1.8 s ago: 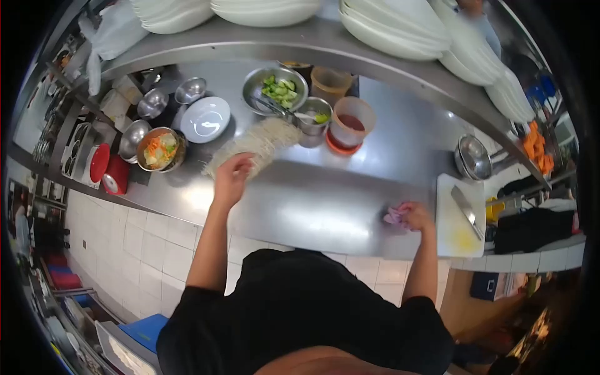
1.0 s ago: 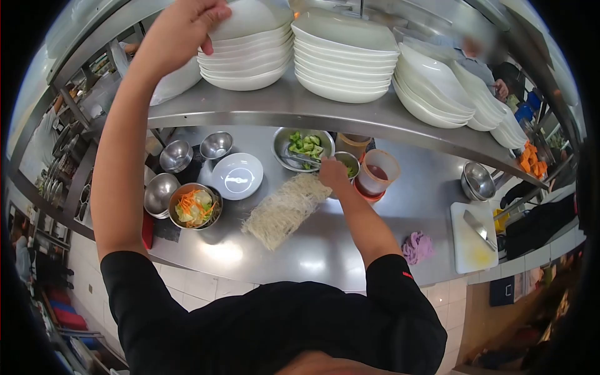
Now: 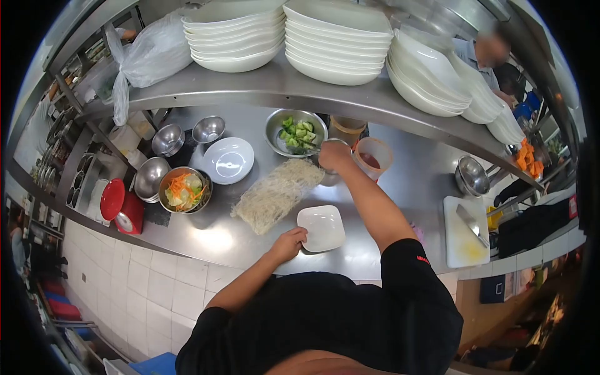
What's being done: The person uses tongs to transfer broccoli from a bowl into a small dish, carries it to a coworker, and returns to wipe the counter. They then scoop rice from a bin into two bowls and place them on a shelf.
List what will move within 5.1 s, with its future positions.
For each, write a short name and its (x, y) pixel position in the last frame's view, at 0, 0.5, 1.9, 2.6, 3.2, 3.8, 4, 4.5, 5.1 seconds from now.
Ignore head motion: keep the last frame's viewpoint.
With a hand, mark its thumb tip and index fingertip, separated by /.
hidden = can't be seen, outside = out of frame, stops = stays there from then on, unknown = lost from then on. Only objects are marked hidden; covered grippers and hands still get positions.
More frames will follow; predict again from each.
small white square dish: (321, 229) (326, 205) stops
metal tongs: (309, 145) (314, 142) (350, 205) (351, 215) (354, 186) (331, 145) (354, 190) (352, 227) (310, 134)
left hand: (301, 244)/(303, 242) (295, 239)/(298, 224) stops
right hand: (324, 157)/(325, 157) (329, 151)/(329, 149) (368, 223)/(372, 214) (369, 226)/(371, 221) (367, 199)/(369, 187) (352, 156)/(354, 150) (374, 203)/(376, 196) (369, 248)/(372, 242) (323, 144)/(325, 138)

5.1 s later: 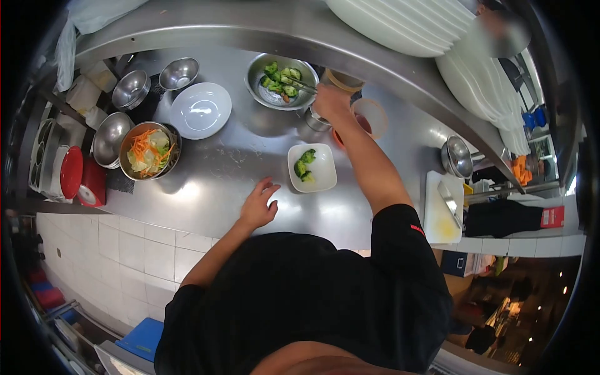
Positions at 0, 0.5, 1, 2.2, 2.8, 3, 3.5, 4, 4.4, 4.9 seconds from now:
metal tongs: (302, 85) (351, 185) (348, 186) (337, 195) (338, 159) (334, 163) (335, 161) (408, 192) (471, 229) (470, 220)
left hand: (273, 203)/(276, 188) (283, 170)/(275, 158) (288, 163)/(285, 155) (287, 164)/(286, 160) (287, 166)/(285, 161) (287, 166)/(285, 162) (286, 167)/(285, 161) (285, 167)/(286, 159) (283, 162)/(281, 155) (271, 157)/(266, 154)
right hand: (317, 99)/(318, 92) (369, 204)/(372, 195) (364, 206)/(367, 199) (362, 210)/(362, 201) (363, 166)/(358, 153) (359, 171)/(356, 161) (362, 170)/(359, 161) (417, 220)/(421, 212) (464, 245)/(467, 244) (465, 227)/(464, 229)

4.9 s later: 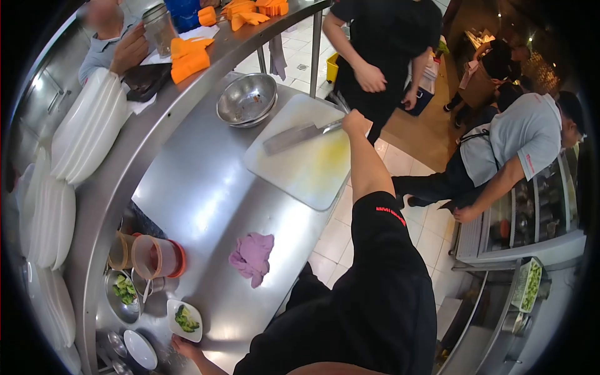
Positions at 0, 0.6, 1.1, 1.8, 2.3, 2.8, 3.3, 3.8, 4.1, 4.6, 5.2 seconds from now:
small white square dish: (185, 321) (188, 315) (178, 331) stops
metal tongs: (341, 101) (313, 136) (123, 302) (153, 331) (171, 329) (167, 331) (118, 289) (161, 333) (181, 338) (175, 338) (119, 307)
left hand: (173, 335)/(173, 332) (177, 329)/(171, 325) (185, 348)/(183, 344) (182, 344)/(179, 339) (175, 343)/(174, 338) stops
right hand: (347, 116)/(351, 115) (318, 167)/(316, 166) (138, 304)/(134, 294) (161, 331)/(154, 323) (186, 331)/(177, 322) (175, 329)/(169, 319) (122, 285)/(119, 275) (174, 333)/(165, 328) (195, 341)/(184, 333) (186, 339)/(177, 329) (125, 306)/(120, 296)

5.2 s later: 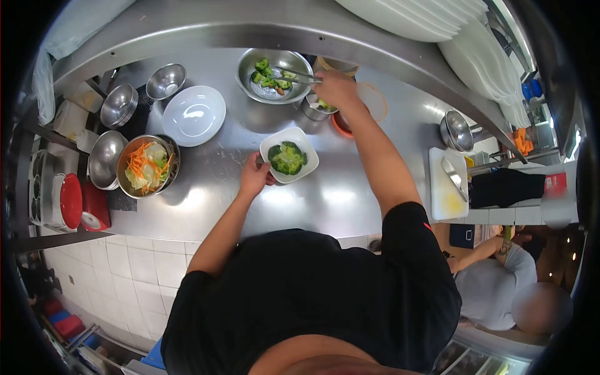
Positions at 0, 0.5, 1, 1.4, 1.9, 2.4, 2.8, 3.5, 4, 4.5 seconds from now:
metal tongs: (298, 77) (306, 91) (318, 161) (315, 163) (292, 74) (313, 88) (328, 164) (300, 77) (329, 143) (338, 171)
left hand: (267, 163)/(261, 153) (267, 166)/(258, 145) (267, 166)/(257, 145) (267, 166)/(257, 146) (267, 168)/(256, 146) (269, 172)/(260, 163) (267, 172)/(263, 163) (268, 174)/(261, 164) (267, 174)/(258, 163) (282, 182)/(272, 176)
right hand: (316, 88)/(318, 78) (332, 109)/(333, 102) (336, 180)/(335, 172) (338, 177)/(339, 165) (312, 82)/(315, 74) (342, 99)/(340, 89) (353, 176)/(351, 165) (321, 86)/(323, 80) (351, 154)/(351, 143) (355, 192)/(356, 178)

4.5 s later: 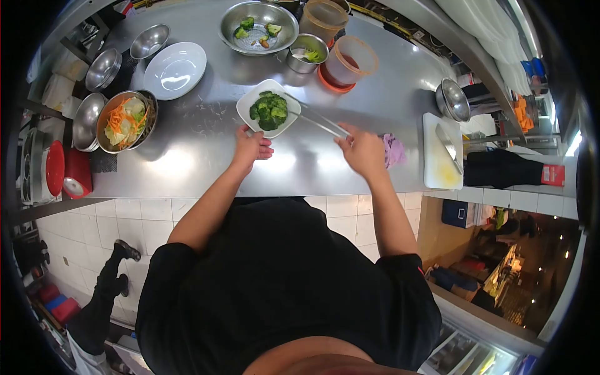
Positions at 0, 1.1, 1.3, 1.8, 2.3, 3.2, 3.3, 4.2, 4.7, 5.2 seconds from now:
metal tongs: (319, 118) (312, 133) (320, 117) (269, 22) (306, 41) (300, 80) (301, 89) (302, 102) (308, 91) (282, 23)
left hand: (261, 132)/(252, 128) (273, 133)/(274, 132) (266, 129)/(264, 128) (256, 128)/(247, 123) (247, 122)/(242, 116) (248, 122)/(243, 115) (247, 123)/(242, 115) (247, 123)/(243, 116) (247, 123)/(243, 116) (245, 120)/(239, 114)
right hand: (337, 141)/(339, 127) (330, 153)/(336, 145) (336, 138)/(342, 128) (288, 30)/(291, 24) (326, 50)/(326, 40) (334, 89)/(329, 79) (330, 93)/(328, 85) (327, 112)/(328, 103) (333, 104)/(334, 92) (298, 24)/(304, 16)

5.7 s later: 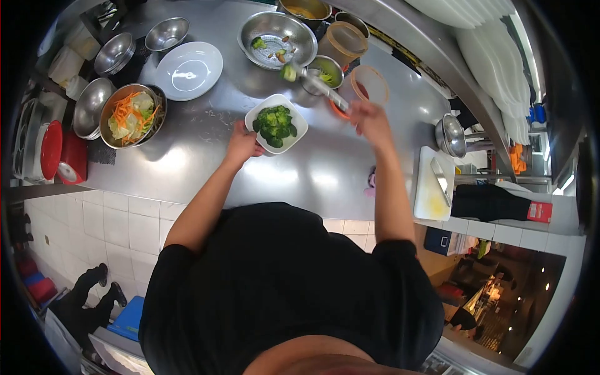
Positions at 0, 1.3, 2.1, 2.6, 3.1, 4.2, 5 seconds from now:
metal tongs: (323, 88) (321, 141) (316, 132) (285, 44) (305, 78) (312, 127) (325, 125)
left hand: (253, 132)/(248, 124) (255, 136)/(251, 127) (257, 136)/(250, 130) (256, 136)/(250, 126) (251, 142)/(245, 132) (287, 158)/(286, 159) (279, 149)/(281, 156)
right hand: (348, 110)/(346, 106) (338, 164)/(342, 149) (334, 148)/(337, 135) (302, 54)/(307, 47) (327, 101)/(328, 96) (319, 154)/(325, 148) (342, 143)/(346, 136)

